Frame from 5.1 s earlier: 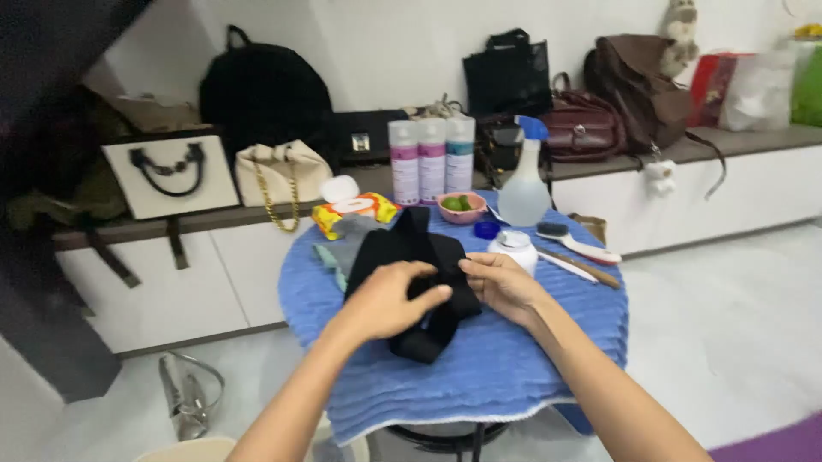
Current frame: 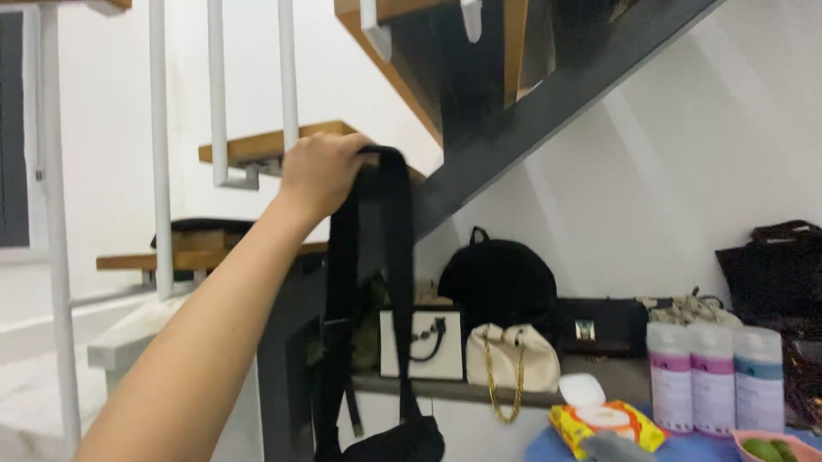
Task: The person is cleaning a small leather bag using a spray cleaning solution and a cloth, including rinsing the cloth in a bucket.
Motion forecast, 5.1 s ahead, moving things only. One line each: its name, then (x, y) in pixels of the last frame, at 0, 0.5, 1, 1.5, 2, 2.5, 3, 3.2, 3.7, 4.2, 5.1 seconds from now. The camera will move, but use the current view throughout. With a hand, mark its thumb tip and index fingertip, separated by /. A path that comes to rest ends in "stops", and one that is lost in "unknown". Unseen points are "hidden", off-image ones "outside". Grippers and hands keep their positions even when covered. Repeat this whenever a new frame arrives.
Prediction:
black waist bag with buckle strap: (392, 439) outside outside outside outside outside (243, 415) (212, 390) (250, 408) (234, 411) outside
left hand: (363, 157)/(371, 149) (469, 296)/(493, 280) (389, 355)/(361, 258) (362, 303)/(369, 306) (345, 269)/(356, 291) (353, 279)/(357, 282) (336, 223)/(329, 237) (322, 198)/(321, 218) (294, 194)/(292, 231) (302, 214)/(314, 238) (311, 264)/(313, 298)

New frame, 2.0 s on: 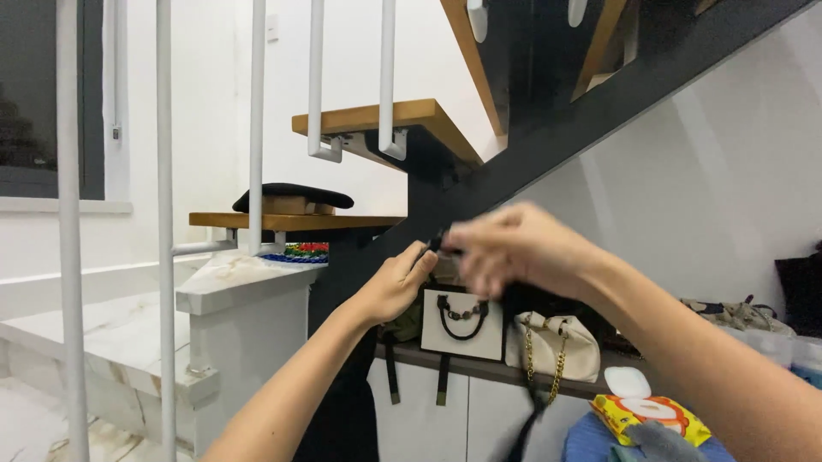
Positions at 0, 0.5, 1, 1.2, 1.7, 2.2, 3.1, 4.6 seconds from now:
black waist bag with buckle strap: (344, 417) (370, 422) (336, 365) (311, 341) (344, 359) (330, 360) (319, 400) outside
left hand: (435, 245)/(434, 267) (448, 254)/(439, 258) (429, 203)/(413, 216) (416, 179)/(404, 197) (391, 173)/(385, 207) (395, 192)/(402, 215) (404, 238)/(400, 269) (449, 269)/(448, 275)
right hand: (456, 231)/(446, 253) (445, 268)/(440, 282) (432, 214)/(423, 203) (423, 192)/(422, 167) (405, 171)/(397, 158) (421, 180)/(414, 173) (437, 236)/(410, 226) (438, 327)/(435, 297)

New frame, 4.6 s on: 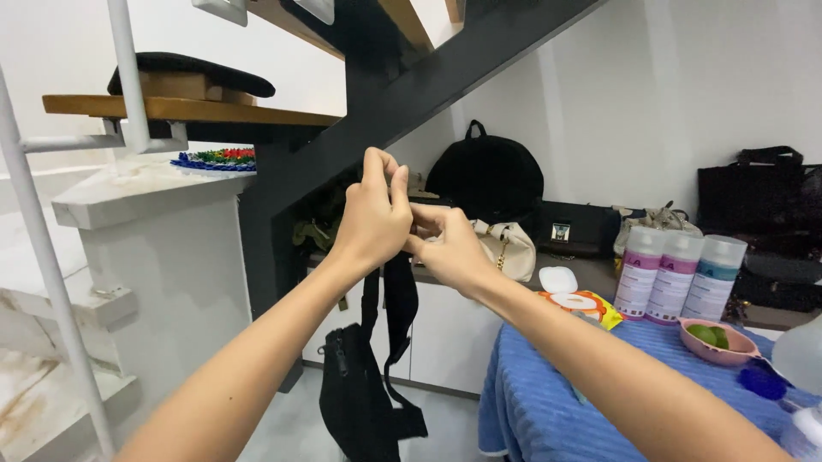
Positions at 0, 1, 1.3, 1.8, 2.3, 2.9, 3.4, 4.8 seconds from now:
black waist bag with buckle strap: (360, 398) (317, 378) (294, 376) (268, 292) (278, 245) (298, 240) (296, 242) (264, 257)
left hand: (400, 172)/(399, 179) (367, 148)/(367, 159) (337, 124)/(342, 149) (188, 4)/(240, 46) outside/(263, 10) outside outside (268, 51)/(265, 45)
right hand: (387, 239)/(384, 205) (365, 217)/(367, 205) (369, 202)/(371, 156) (397, 13)/outside outside outside outside outside/(287, 26)

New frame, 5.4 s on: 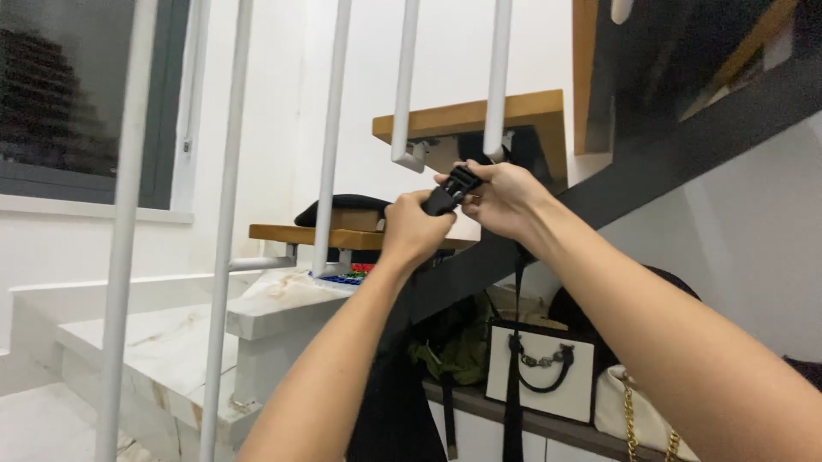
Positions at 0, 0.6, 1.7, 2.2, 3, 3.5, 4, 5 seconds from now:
black waist bag with buckle strap: (392, 411) (402, 427) outside outside outside outside outside hidden
left hand: (442, 217)/(445, 217) (466, 222)/(455, 204) outside outside outside outside outside outside
right hand: (468, 165)/(451, 167) (457, 168)/(451, 183) outside outside outside outside outside outside

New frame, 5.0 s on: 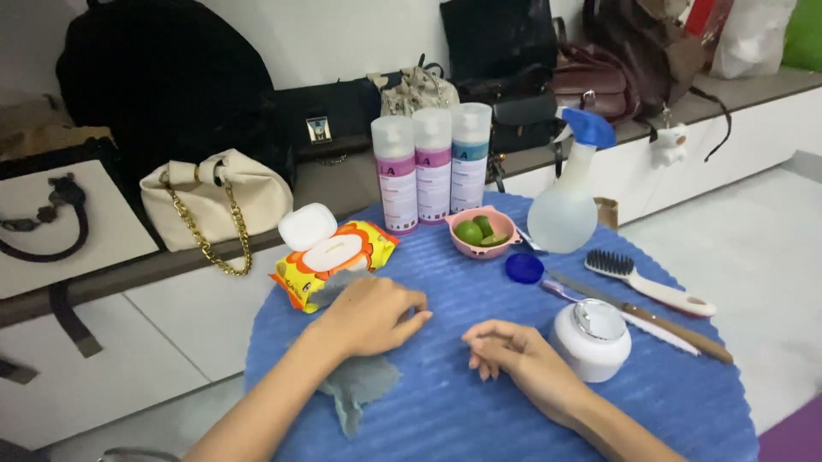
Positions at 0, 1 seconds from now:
left hand: (427, 315)/(418, 316) (314, 241)/(315, 247)
right hand: (471, 341)/(460, 342) (373, 268)/(370, 268)

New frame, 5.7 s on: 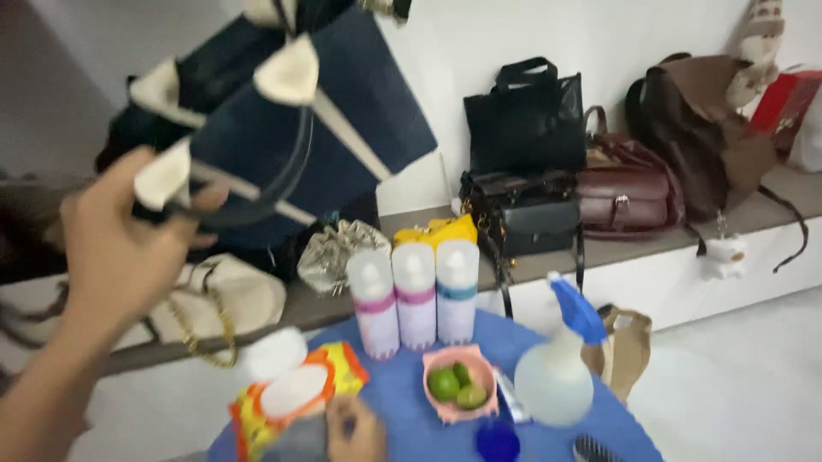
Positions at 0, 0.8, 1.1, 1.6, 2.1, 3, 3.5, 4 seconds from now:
navy handbag with cream stripes: (276, 128) outside outside outside outside outside outside outside
left hand: (219, 191)/(177, 206) outside outside outside outside outside outside outside
right hand: (330, 407)/(329, 405) outside outside outside outside outside outside outside

